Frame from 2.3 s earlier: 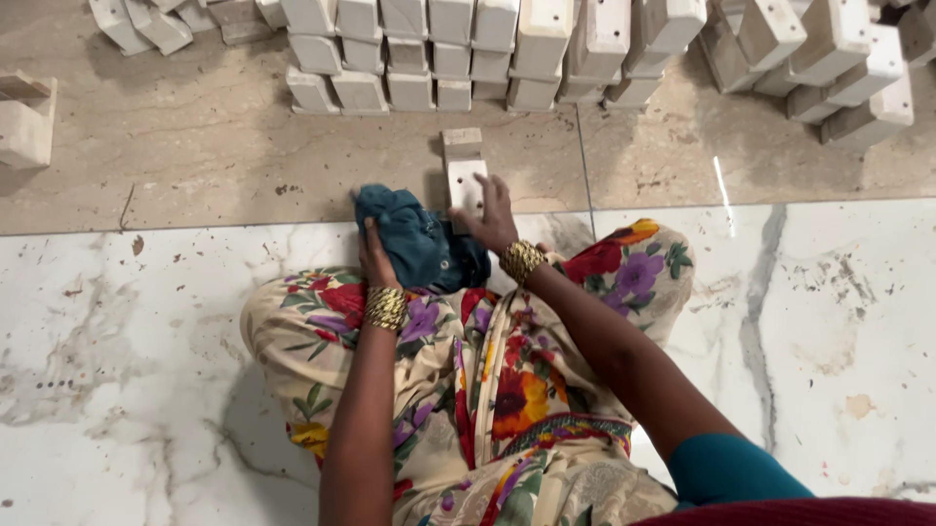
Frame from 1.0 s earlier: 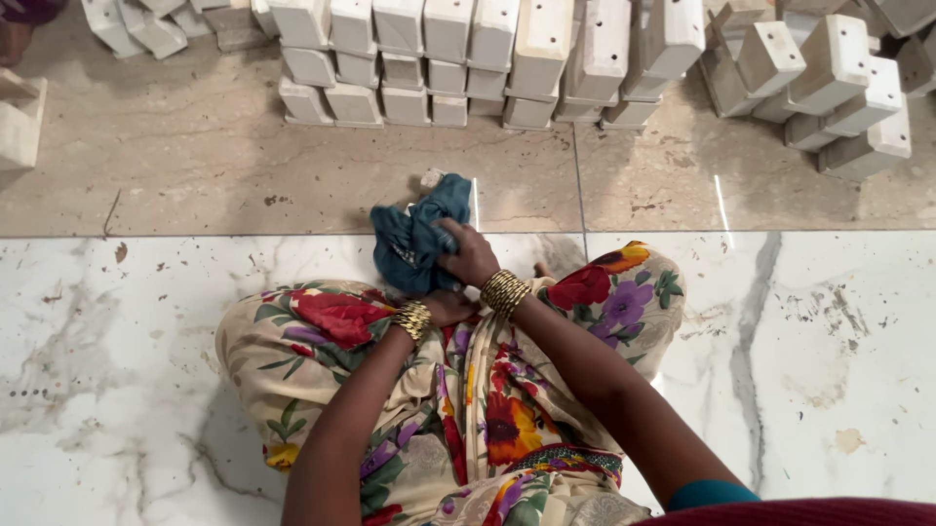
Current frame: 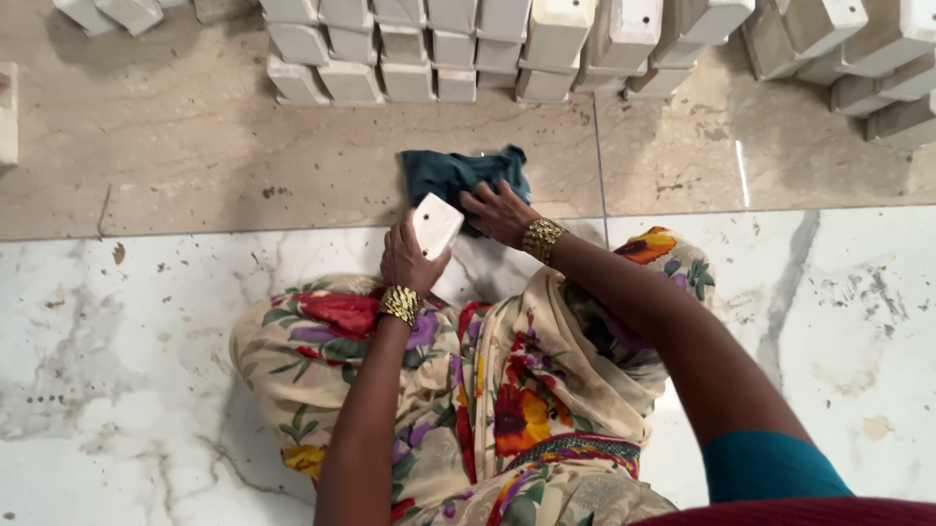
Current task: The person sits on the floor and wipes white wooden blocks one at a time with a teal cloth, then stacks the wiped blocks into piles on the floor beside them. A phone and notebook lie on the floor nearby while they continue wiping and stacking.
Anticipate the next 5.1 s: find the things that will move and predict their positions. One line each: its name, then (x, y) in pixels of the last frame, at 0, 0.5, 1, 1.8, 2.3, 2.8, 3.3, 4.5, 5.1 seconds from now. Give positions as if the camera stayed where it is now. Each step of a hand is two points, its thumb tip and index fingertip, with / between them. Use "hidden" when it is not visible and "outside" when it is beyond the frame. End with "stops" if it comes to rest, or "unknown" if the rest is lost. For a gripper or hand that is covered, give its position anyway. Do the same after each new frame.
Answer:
teal cloth: (468, 175) (570, 193) (550, 202) (550, 202) (550, 202) (550, 202) (550, 202) (550, 202) (542, 196)
white wooden block: (437, 222) (438, 206) (453, 200) (591, 97) outside outside outside stops
white wooden block with speckled end: (712, 18) (712, 18) (712, 18) (712, 18) (712, 18) (712, 18) (712, 18) (439, 200) (417, 192)
left hand: (448, 250)/(411, 207) (452, 248)/(387, 205) (456, 230)/(411, 214) (492, 252)/(454, 206) (500, 238)/(467, 195) (502, 240)/(467, 198) (499, 237)/(465, 197) (431, 232)/(417, 212) (430, 238)/(387, 194)
right hand: (477, 228)/(470, 216) (560, 201)/(538, 193) (497, 214)/(494, 161) (620, 101)/(611, 64) outside outside outside (446, 227)/(462, 183) (532, 225)/(509, 193)

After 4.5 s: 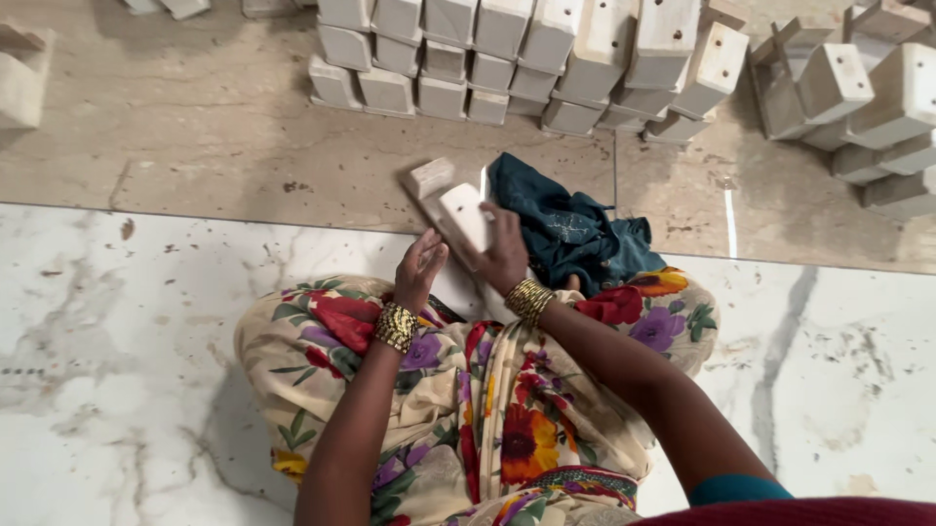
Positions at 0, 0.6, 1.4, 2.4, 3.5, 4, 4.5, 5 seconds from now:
teal cloth: (563, 229) (557, 224) (529, 207) (551, 225) (564, 256) (564, 241) (563, 246) (578, 249)
white wooden block with speckled end: (456, 216) (434, 206) (441, 221) (456, 227) (443, 215) (443, 207) outside outside
left hand: (447, 247)/(433, 226) (443, 253)/(407, 205) (446, 246)/(418, 203) (453, 257)/(431, 209) (452, 249)/(407, 205) (461, 232)/(428, 200) (606, 9)/outside (635, 31)/outside
right hand: (462, 244)/(483, 203) (544, 251)/(524, 218) (488, 237)/(464, 214) (517, 263)/(516, 243) (533, 287)/(501, 277) (524, 273)/(497, 259) (515, 275)/(484, 258) (507, 270)/(474, 255)

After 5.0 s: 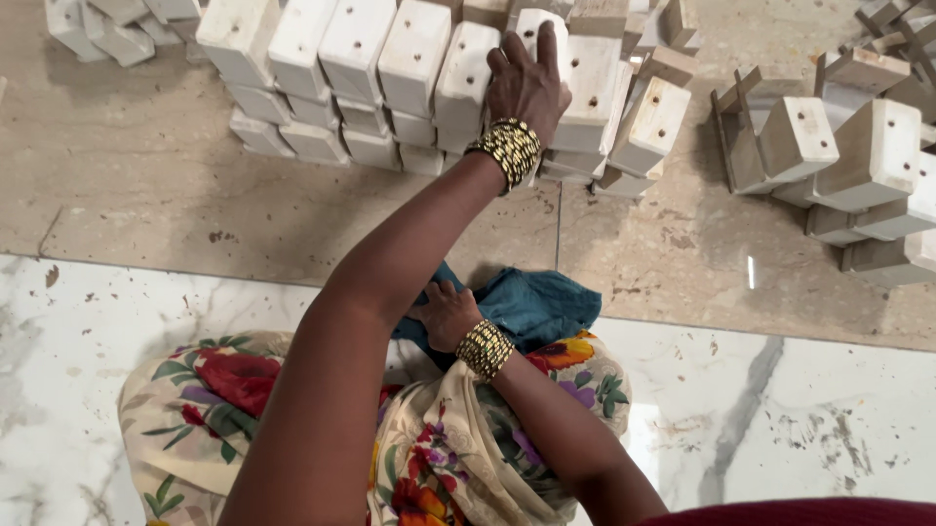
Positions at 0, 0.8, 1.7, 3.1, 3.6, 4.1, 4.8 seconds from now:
teal cloth: (519, 307) (479, 305) (479, 305) (437, 257) (362, 264) (504, 281) (417, 262)
white wooden block with speckled end: (538, 47) (505, 101) stops
cream wooden block: (651, 120) (653, 117) (685, 158) (339, 268) (328, 265) (337, 281) (357, 298)
left hand: (555, 88)/(538, 14) (427, 241)/(397, 199) (377, 330)/(364, 294) (309, 273)/(334, 261) (321, 274)/(344, 258) (398, 306)/(328, 261) (370, 327)/(345, 270)
right hand: (433, 330)/(400, 312) (629, 157)/(652, 154) (664, 216)/(746, 193) (409, 285)/(376, 249) (352, 304)/(328, 283) (481, 323)/(472, 289) (381, 264)/(354, 238)

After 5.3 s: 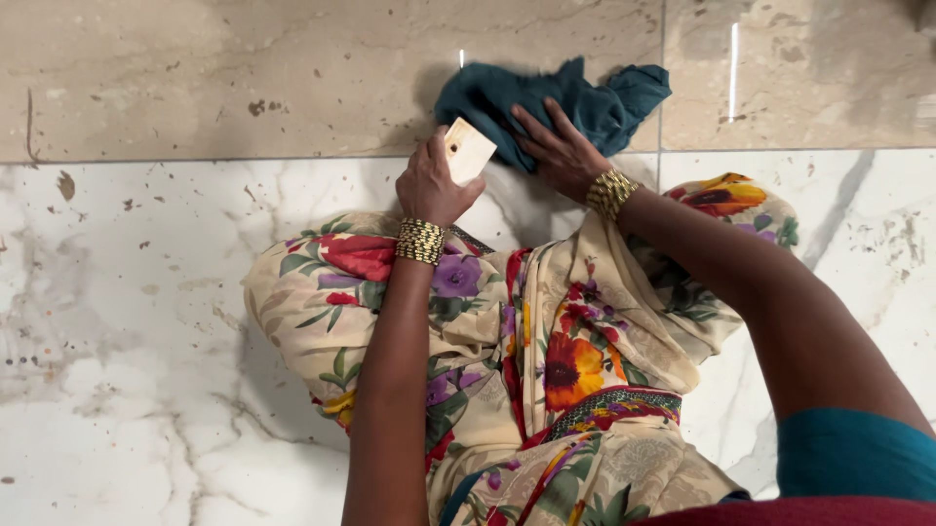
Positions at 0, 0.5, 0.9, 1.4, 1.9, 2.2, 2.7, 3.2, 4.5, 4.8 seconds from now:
teal cloth: (548, 110) (585, 140) (557, 158) (565, 167) (553, 159) (501, 214) (502, 202) (500, 205) (425, 148) (354, 152)
cream wooden block: (467, 148) (453, 126) (464, 122) (629, 35) (588, 20) stops
cream wooden block: outside outside outside outside outside outside outside (776, 43) (576, 170) (476, 196)
left hand: (477, 176)/(441, 125) (468, 181)/(412, 127) (471, 164)/(444, 107) (601, 67)/outside (591, 113)/(596, 63) (570, 218)/(551, 209) (568, 197)/(546, 195) (557, 205)/(535, 186) (404, 146)/(384, 125) (347, 158)/(333, 139)
right hand: (546, 166)/(537, 147) (573, 188)/(558, 160) (523, 265)/(495, 252) (514, 275)/(488, 254) (572, 224)/(541, 200) outside outside (695, 83)/(768, 42) (501, 224)/(503, 150) (418, 204)/(396, 150)

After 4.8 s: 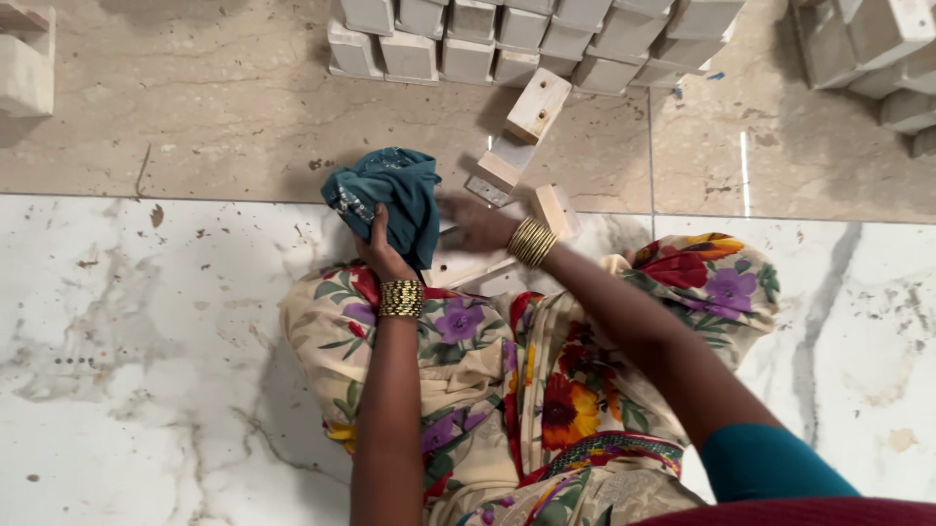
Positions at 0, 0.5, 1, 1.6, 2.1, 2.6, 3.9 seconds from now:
teal cloth: (388, 202) (414, 199) (410, 202) (416, 199) (487, 207) (529, 181) (464, 244)
cream wooden block: (526, 124) (566, 147) (696, 177) (649, 107) stops
cream wooden block: (490, 256) (490, 256) (490, 256) (490, 256) (490, 256) (492, 224) (586, 199)
left hand: (381, 207)/(372, 193) (404, 200)/(385, 183) (405, 203)/(385, 186) (409, 202)/(387, 185) (469, 233)/(457, 203) (483, 261)/(466, 200) (408, 214)/(415, 205)
right hand: (437, 247)/(422, 202) (584, 153)/(560, 117) (674, 173)/(702, 183) (640, 98)/(639, 99) (512, 228)/(514, 167) (522, 240)/(515, 200) (549, 245)/(530, 185)

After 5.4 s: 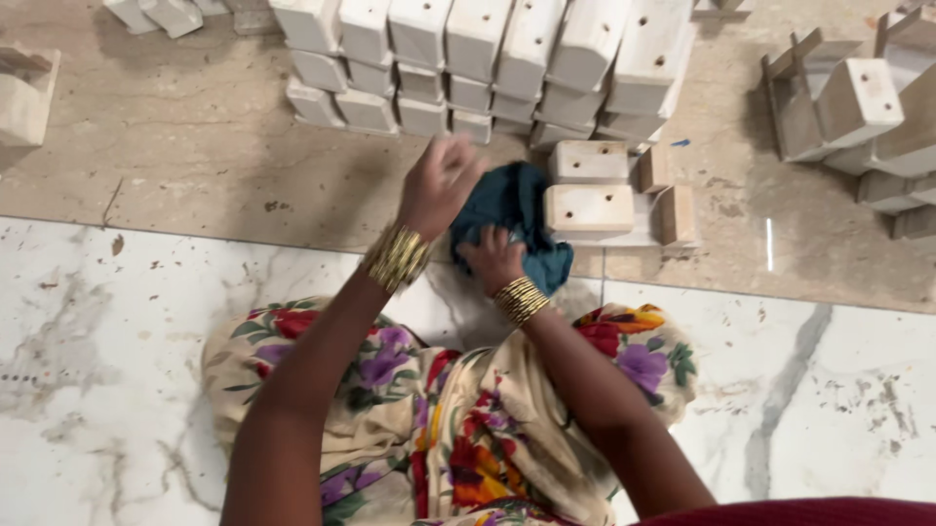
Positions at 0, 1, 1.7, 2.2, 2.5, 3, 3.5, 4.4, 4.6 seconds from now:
teal cloth: (512, 222) (483, 226) (462, 216) (479, 214) (485, 228) (495, 231) (469, 292) (461, 303) (460, 299)
white wooden block with speckled end: (588, 41) (424, 161) (407, 244) (412, 241) (419, 250) (421, 248) (404, 240) (618, 158) (620, 160)
left hand: (483, 170)/(468, 150) (394, 199)/(343, 155) (415, 273)/(378, 226) (417, 267)/(388, 223) (420, 276)/(399, 229) (419, 278)/(396, 233) (400, 282)/(367, 235) (578, 178)/(596, 129) (584, 179)/(591, 135)
right hand: (471, 270)/(455, 246) (462, 292)/(436, 246) (458, 246)/(433, 193) (443, 270)/(422, 245) (466, 265)/(445, 238) (490, 249)/(487, 218) (471, 335)/(456, 315) (431, 339)/(416, 316) (419, 336)/(407, 313)

